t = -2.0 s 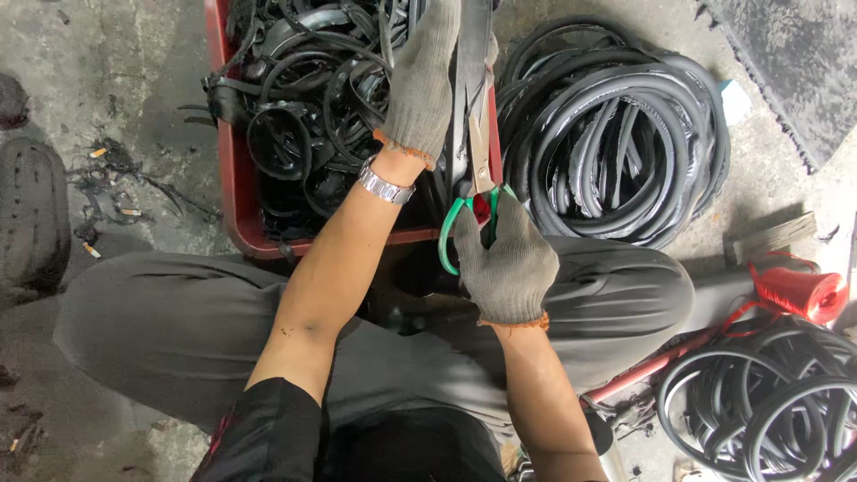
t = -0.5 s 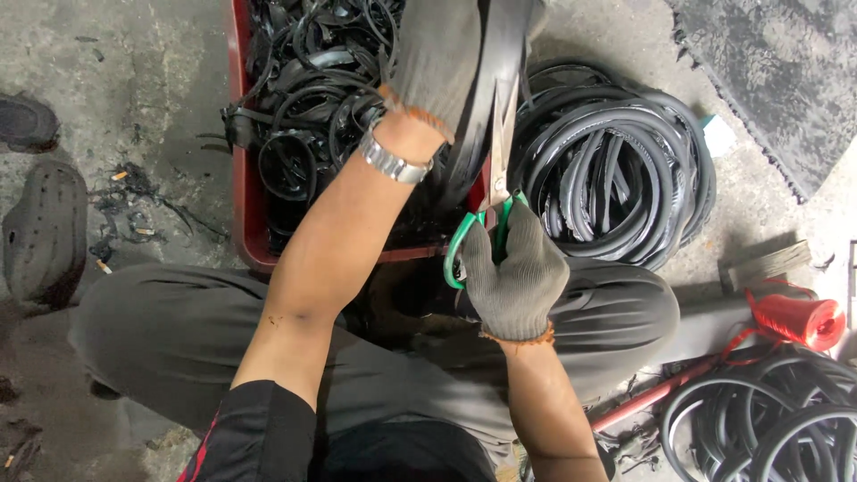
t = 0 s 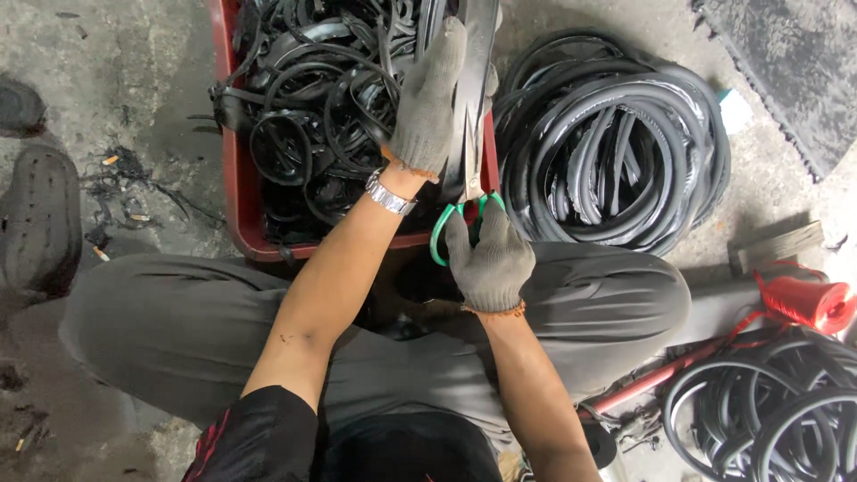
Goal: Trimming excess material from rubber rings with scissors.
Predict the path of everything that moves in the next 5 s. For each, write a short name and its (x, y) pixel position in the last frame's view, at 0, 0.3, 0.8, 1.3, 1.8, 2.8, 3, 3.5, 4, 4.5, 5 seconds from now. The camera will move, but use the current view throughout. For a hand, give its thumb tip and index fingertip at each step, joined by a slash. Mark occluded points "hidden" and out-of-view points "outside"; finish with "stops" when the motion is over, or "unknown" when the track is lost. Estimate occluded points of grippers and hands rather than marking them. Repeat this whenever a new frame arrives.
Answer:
green-handled scissors: (471, 186) (469, 175) (473, 152) (482, 112) (477, 180) (469, 183) (476, 172) (485, 136) (485, 172) (490, 188) (460, 182)
black rubber ring: (473, 74) (471, 69) (464, 71) (462, 70) (465, 66) (474, 80) (482, 74) (472, 68) (459, 79) (488, 61) (457, 82)
left hand: (447, 41)/(485, 34) (447, 58)/(480, 54) (446, 70)/(473, 75) (451, 81)/(458, 60) outside/(469, 2) (451, 39)/(484, 59) (461, 50)/(495, 70) (460, 81)/(460, 60) (434, 45)/(441, 21) (463, 23)/(479, 15) (436, 27)/(469, 45)
right hand: (452, 214)/(484, 197) (451, 205)/(480, 191) (455, 179)/(479, 184) (465, 134)/(487, 165) (459, 213)/(481, 213) (449, 213)/(481, 196) (455, 203)/(484, 197) (467, 159)/(490, 183) (470, 202)/(488, 205) (459, 222)/(504, 201) (438, 213)/(476, 197)

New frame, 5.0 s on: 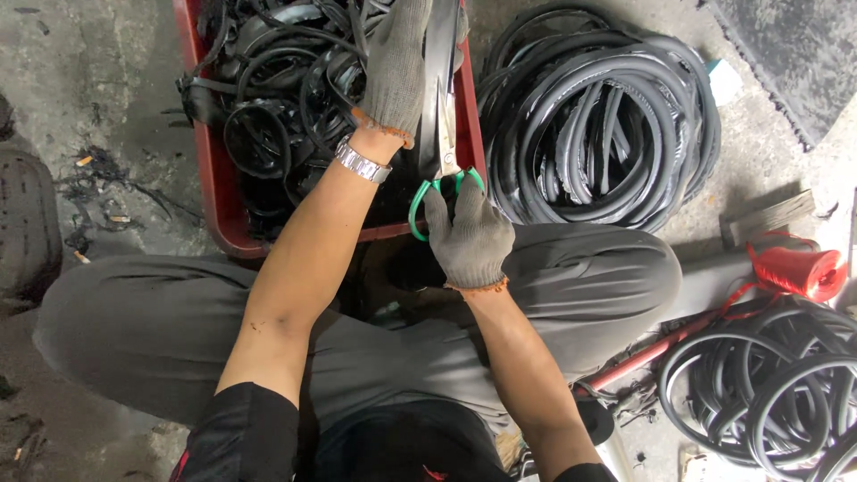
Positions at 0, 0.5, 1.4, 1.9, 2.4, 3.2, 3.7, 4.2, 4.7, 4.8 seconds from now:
green-handled scissors: (447, 159) (459, 153) (463, 153) (468, 152) (459, 166) (471, 140) (458, 156) (469, 112) (473, 139) (474, 160)
black rubber ring: (441, 56) (457, 61) (443, 60) (466, 27) (463, 45) (459, 58) (456, 55) (455, 49) (450, 63) (452, 56)
left hand: outside/(451, 17) (432, 43)/(458, 50) (415, 27)/outside outside (446, 3)/(472, 21) (442, 51)/(457, 32) (435, 40)/(469, 37) (441, 46)/(457, 29) (430, 9)/outside outside
right hand: (426, 191)/(464, 174) (440, 183)/(472, 169) (447, 185)/(468, 178) (443, 188)/(481, 167) (441, 197)/(476, 182) (455, 172)/(476, 178) (438, 188)/(468, 192) (449, 143)/(478, 164) (461, 170)/(479, 178) (465, 190)/(479, 192)

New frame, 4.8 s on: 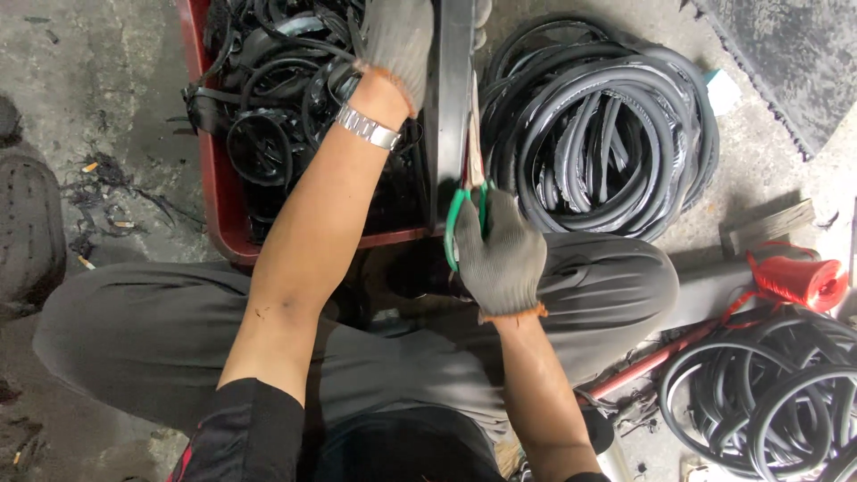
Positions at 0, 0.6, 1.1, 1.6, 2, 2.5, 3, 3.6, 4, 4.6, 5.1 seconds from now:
green-handled scissors: (474, 173) (470, 189) (451, 165) (454, 155) (465, 141) (474, 129) (480, 165) (468, 166) (460, 159) (468, 133) (471, 124)
black rubber ring: (453, 74) (461, 68) (446, 66) (449, 62) (458, 60) (462, 64) (478, 57) (476, 67) (468, 67) (464, 61) (453, 69)
left hand: (437, 19)/outside outside/(490, 18) (421, 23)/(456, 30) (426, 42)/(458, 47) (442, 54)/(471, 56) (447, 59)/(477, 50) outside/(491, 14) (462, 27)/(483, 38) (464, 71)/(464, 42) (448, 55)/(460, 36) (436, 23)/(471, 45)
right hand: (466, 201)/(479, 203) (453, 218)/(475, 210) (431, 196)/(464, 182) (433, 187)/(463, 180) (444, 170)/(475, 182) (455, 161)/(484, 181) (458, 199)/(486, 183) (446, 198)/(474, 193) (440, 189)/(469, 181) (446, 161)/(474, 178) (455, 152)/(480, 165)

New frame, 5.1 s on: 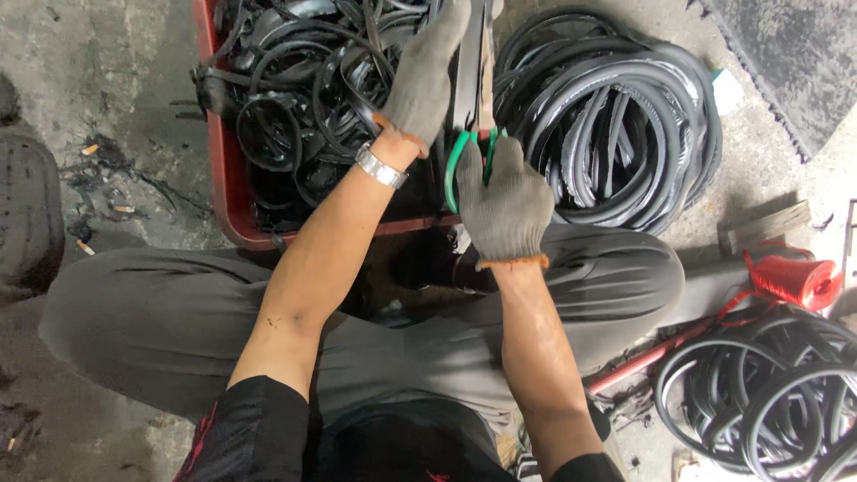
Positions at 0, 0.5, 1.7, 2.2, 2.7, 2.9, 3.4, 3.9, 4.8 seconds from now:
green-handled scissors: (485, 118) (485, 148) (503, 133) (496, 169) (494, 191) (498, 166) (499, 119) (482, 135) (458, 176)
black rubber ring: (469, 60) (491, 37) (495, 76) (479, 93) (485, 85) (490, 75) (482, 70) (460, 59) (447, 71)
left hand: (454, 12)/(487, 36) outside (482, 71)/(487, 43) (459, 60)/(474, 32) (469, 56)/(478, 25) (476, 57)/(485, 24) (469, 55)/(479, 29) (455, 11)/outside outside/(462, 12)
right hand: (468, 147)/(491, 161) (455, 186)/(491, 166) (485, 156)/(503, 174) (485, 195)/(497, 201) (477, 219)/(501, 217) (477, 195)/(506, 191) (482, 144)/(510, 181) (467, 169)/(492, 175) (439, 206)/(475, 188)

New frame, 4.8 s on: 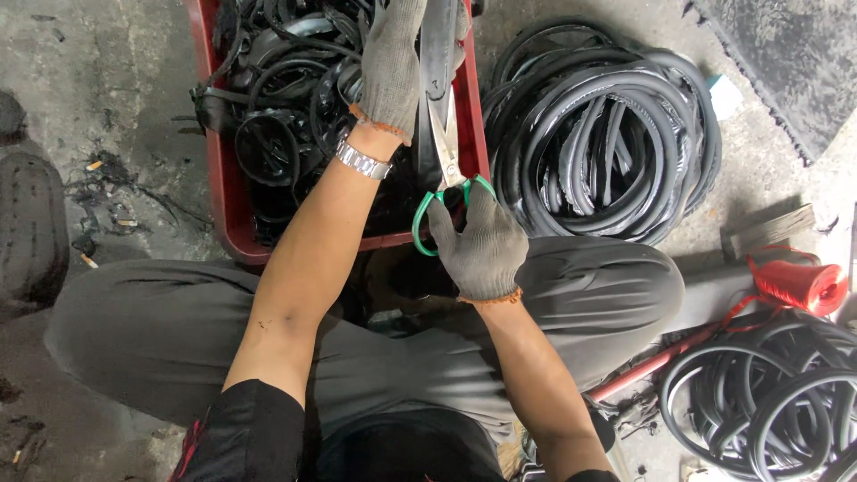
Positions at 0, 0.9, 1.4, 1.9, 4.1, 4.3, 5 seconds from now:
green-handled scissors: (451, 173) (507, 130) (486, 137) (588, 153) hidden hidden hidden
left hand: outside/(450, 8) (427, 8)/(465, 19) unknown
right hand: (433, 203)/(469, 184) (490, 155)/(493, 157) (463, 160)/(483, 168) (538, 164)/(551, 182) unknown

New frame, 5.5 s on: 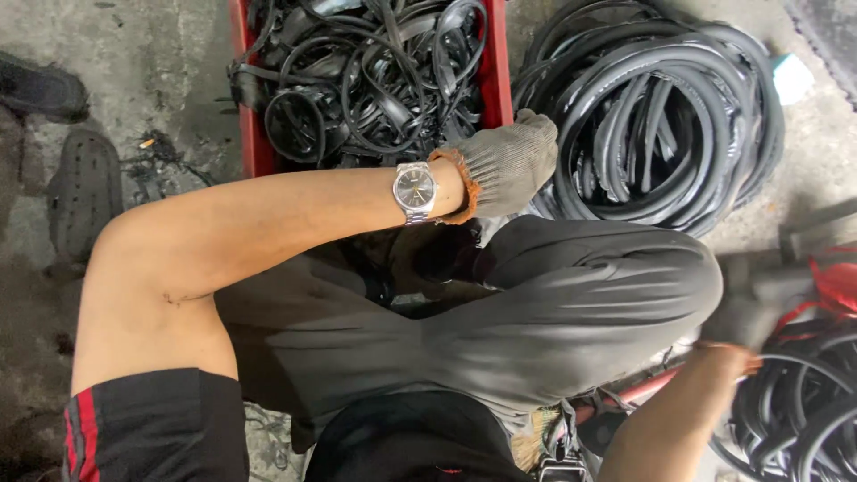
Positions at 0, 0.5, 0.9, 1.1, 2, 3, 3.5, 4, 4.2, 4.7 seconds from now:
black rubber ring with ragged edges: (649, 134) (649, 134) (649, 134) (649, 134) (676, 142) (469, 13) (458, 36) outside outside outside
left hand: (496, 177)/(499, 159) (502, 195)/(496, 179) (437, 186)/(412, 174) (372, 199)/(356, 174) (370, 197)/(364, 172) (637, 74)/outside (554, 86)/(520, 97) (188, 22)/(170, 2) (175, 18)/(169, 35) outside
right hand: (733, 246)/(730, 242) (383, 243)/(379, 186) (541, 170)/(552, 148) (678, 84)/(710, 61) (697, 160)/(728, 119) outside outside outside outside outside

